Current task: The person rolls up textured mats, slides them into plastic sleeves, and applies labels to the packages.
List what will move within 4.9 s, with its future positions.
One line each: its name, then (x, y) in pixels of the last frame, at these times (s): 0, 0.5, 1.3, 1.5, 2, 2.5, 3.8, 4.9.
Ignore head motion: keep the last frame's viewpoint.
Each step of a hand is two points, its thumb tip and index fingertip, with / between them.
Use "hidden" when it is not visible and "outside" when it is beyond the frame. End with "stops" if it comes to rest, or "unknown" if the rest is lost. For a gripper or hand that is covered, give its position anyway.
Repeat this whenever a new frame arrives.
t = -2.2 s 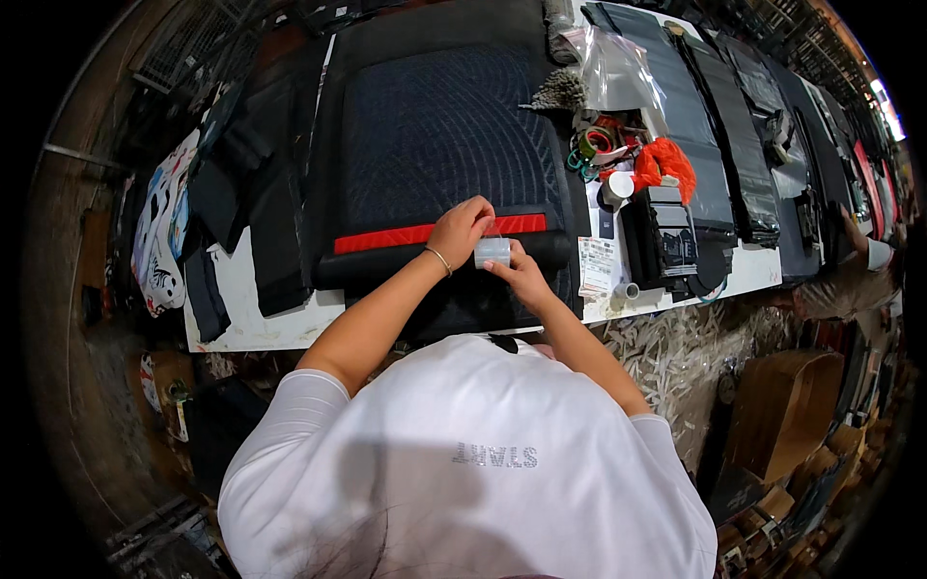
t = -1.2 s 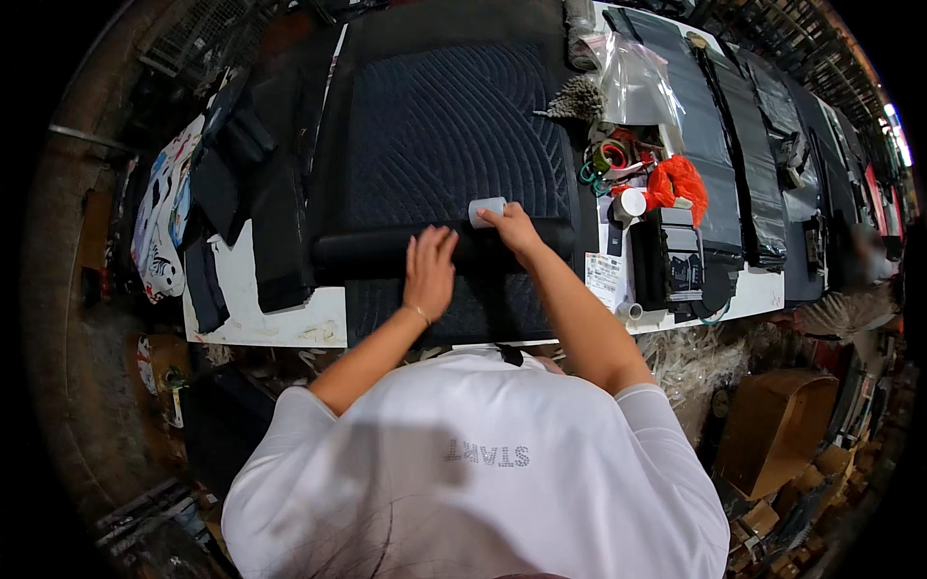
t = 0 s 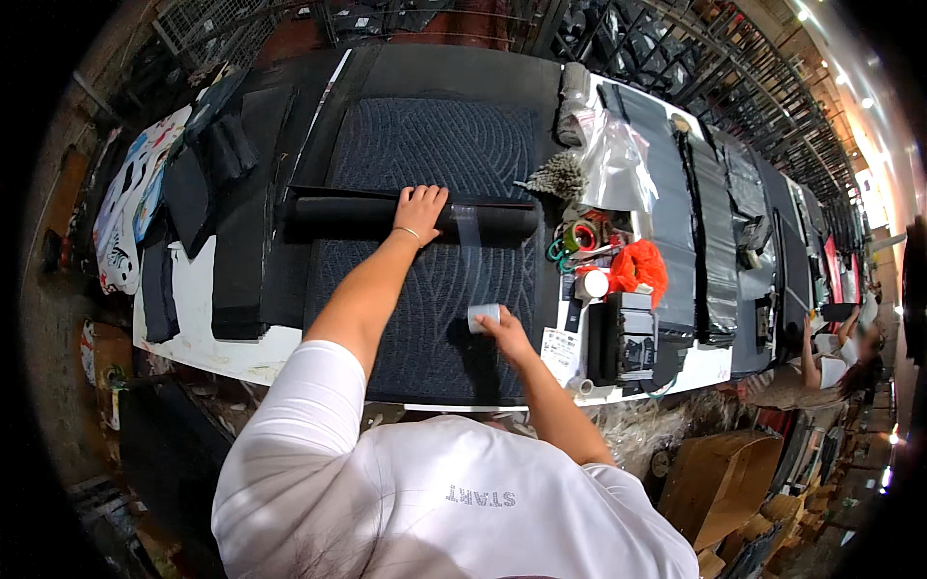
black-backed red mat: (416, 217) (411, 316) (422, 296) (419, 335) (419, 343) (350, 243) (424, 291) (413, 291)
small roll of clear stretch film: (484, 318) (558, 300) (513, 457) (555, 394) (505, 439) (576, 332) (574, 340) (574, 340)
gray plastic sleeve: hidden hidden hidden hidden hidden hidden (241, 242) (238, 211)
left hand: (437, 231)/(444, 190) (412, 336)/(441, 301) (429, 315)/(422, 261) (412, 343)/(423, 307) (428, 366)/(454, 326) (396, 319)/(358, 254) (242, 304)/(243, 293) (243, 296)/(243, 291)
right hand: (478, 313)/(480, 313) (563, 301)/(548, 278) (505, 448)/(510, 433) (546, 391)/(549, 364) (490, 430)/(499, 417) (561, 326)/(575, 332) (463, 353)/(492, 306) (454, 358)/(479, 318)

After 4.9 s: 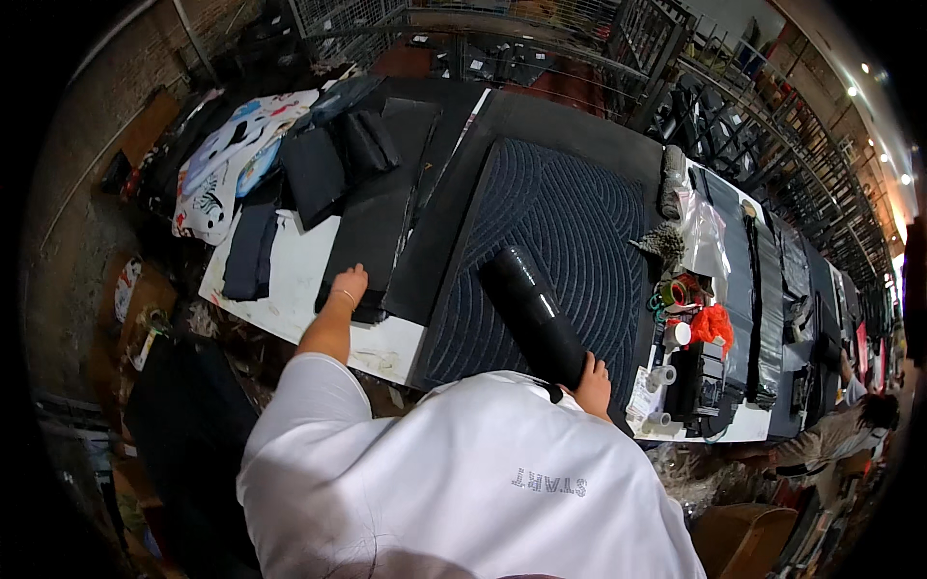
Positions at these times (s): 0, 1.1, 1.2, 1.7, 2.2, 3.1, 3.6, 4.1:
black-backed red mat: (536, 318) (552, 325) (563, 332) (546, 364) (567, 370) (589, 376) (631, 311) (567, 359)
gray plastic sleeve: (380, 203) (454, 229) (462, 232) (456, 228) (469, 230) (500, 265) (674, 175) (585, 239)
left hand: (357, 284)/(357, 280) (491, 318)/(499, 305) (493, 322)/(501, 307) (501, 293)/(501, 292) (507, 337)/(506, 338) (544, 374)/(539, 376) (627, 231)/(626, 236) (549, 310)/(542, 315)
right hand: (558, 385)/(590, 351) (566, 388)/(598, 351) (574, 403)/(606, 365) (580, 433)/(602, 389) (594, 406)/(600, 384) (602, 416)/(617, 382) (622, 316)/(662, 303) (577, 356)/(592, 340)

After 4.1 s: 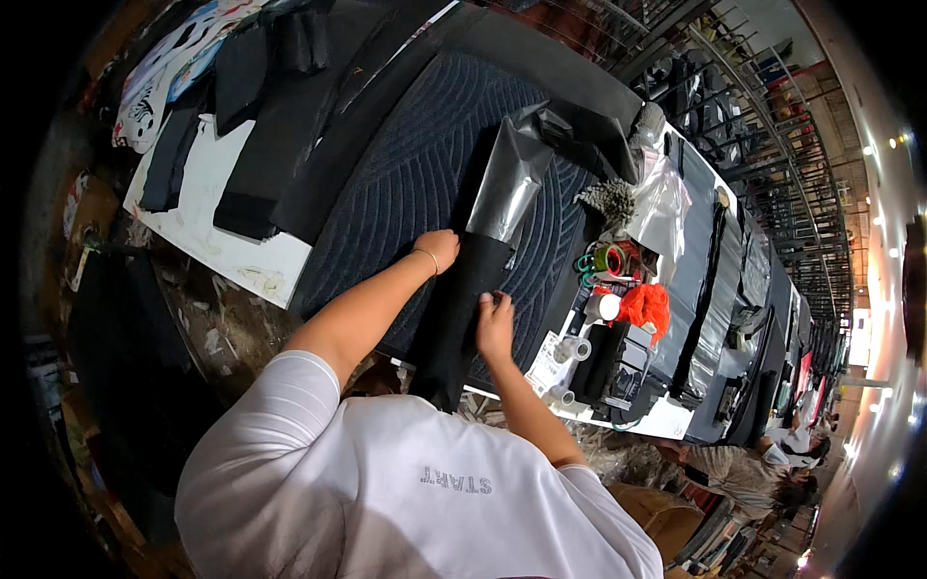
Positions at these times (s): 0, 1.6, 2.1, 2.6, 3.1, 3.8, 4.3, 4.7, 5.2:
gray plastic sleeve: (514, 171) (489, 247) (486, 251) (487, 255) (490, 254) (507, 210) (516, 217) (502, 227) (481, 257)
left hand: (457, 243)/(449, 247) (418, 329)/(405, 336) (407, 351)/(409, 347) (399, 342)/(415, 332) (440, 324)/(476, 336) (451, 255)/(439, 259) (498, 281)/(477, 216) (461, 295)/(453, 227) (481, 328)/(493, 319)
right hand: (475, 302)/(498, 287) (480, 353)/(478, 364) (430, 356)/(435, 345) (432, 377)/(437, 368) (499, 422)/(512, 398) (499, 287)/(496, 295) (518, 369)/(522, 358) (527, 376)/(533, 367) (531, 378)/(533, 372)

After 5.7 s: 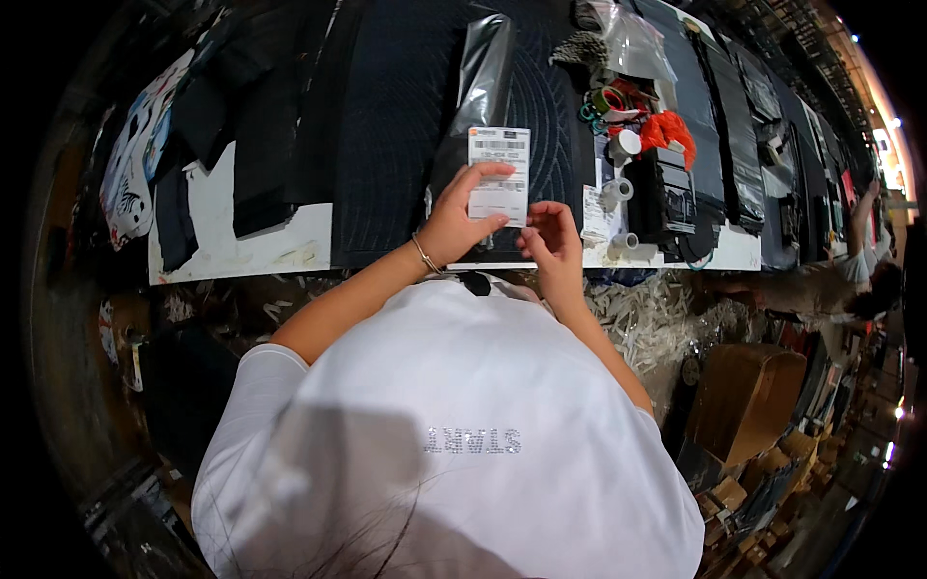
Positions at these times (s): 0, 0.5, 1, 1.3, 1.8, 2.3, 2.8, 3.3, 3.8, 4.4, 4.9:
gray plastic sleeve: (477, 109) (477, 109) (477, 109) (477, 109) (477, 109) (469, 121) (469, 116) (518, 98) (650, 264) hidden hidden
white printed shipping label: (498, 175) (494, 179) (514, 232) (468, 159) (461, 172) (471, 178) (474, 178) (536, 196) hidden hidden hidden
left hand: (504, 217)/(511, 174) (498, 207)/(495, 166) (514, 211)/(519, 213) (434, 156)/(440, 152) (490, 203)/(490, 163) (491, 123)/(451, 93) (500, 128)/(450, 94) (550, 126)/(527, 116) (608, 306)/(644, 264) (514, 248)/(530, 213) (451, 267)/(462, 231)
right hand: (524, 233)/(533, 218) (524, 228)/(524, 229) (531, 235)/(537, 236) (581, 288)/(587, 285) (580, 304)/(581, 303) (577, 308)/(577, 305) (463, 249)/(482, 196) (590, 252)/(570, 250) (621, 350)/(604, 344) (742, 142)/(699, 115) (576, 251)/(579, 247)

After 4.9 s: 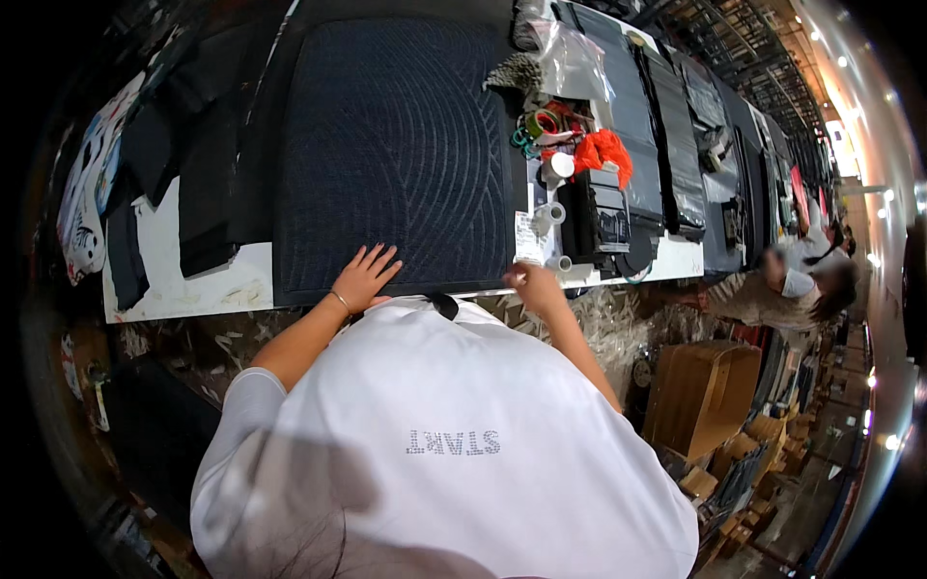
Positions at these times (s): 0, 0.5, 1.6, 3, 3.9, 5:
small flat clear packet: (610, 229) (610, 221) (414, 205) (414, 205) hidden hidden
left hand: (388, 298)/(397, 263) (386, 280)/(385, 271) (342, 271)/(347, 265) (342, 258)/(336, 243) (353, 192)/(353, 184) (354, 217)/(359, 182)
right hand: (509, 278)/(512, 273) (600, 229)/(612, 226) (460, 284)/(452, 257) (448, 238)/(459, 228) (424, 193)/(439, 182) (403, 213)/(400, 186)

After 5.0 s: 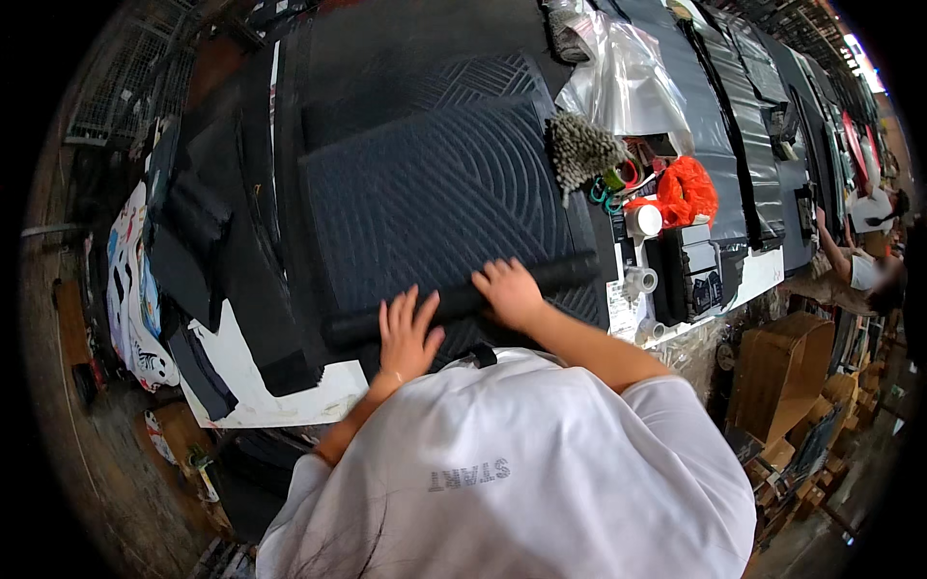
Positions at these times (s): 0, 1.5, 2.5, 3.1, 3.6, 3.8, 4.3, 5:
small roll of clear stretch film: (640, 281) (640, 281) (602, 271) (545, 314) (540, 311) stops
navy mat with curved grooves: (442, 224) (450, 292) (453, 323) (466, 357) (465, 361) (464, 356) stops
left hand: (439, 327)/(433, 291) (454, 303)/(434, 277) (451, 324)/(433, 309) (533, 318)/(537, 302) (535, 319)/(535, 313) (533, 314)/(534, 309) (527, 313)/(532, 303) (530, 298)/(526, 295)
right hand: (487, 303)/(477, 276) (488, 302)/(472, 269) (594, 275)/(590, 265) (528, 322)/(525, 312) (522, 319)/(521, 308) stops

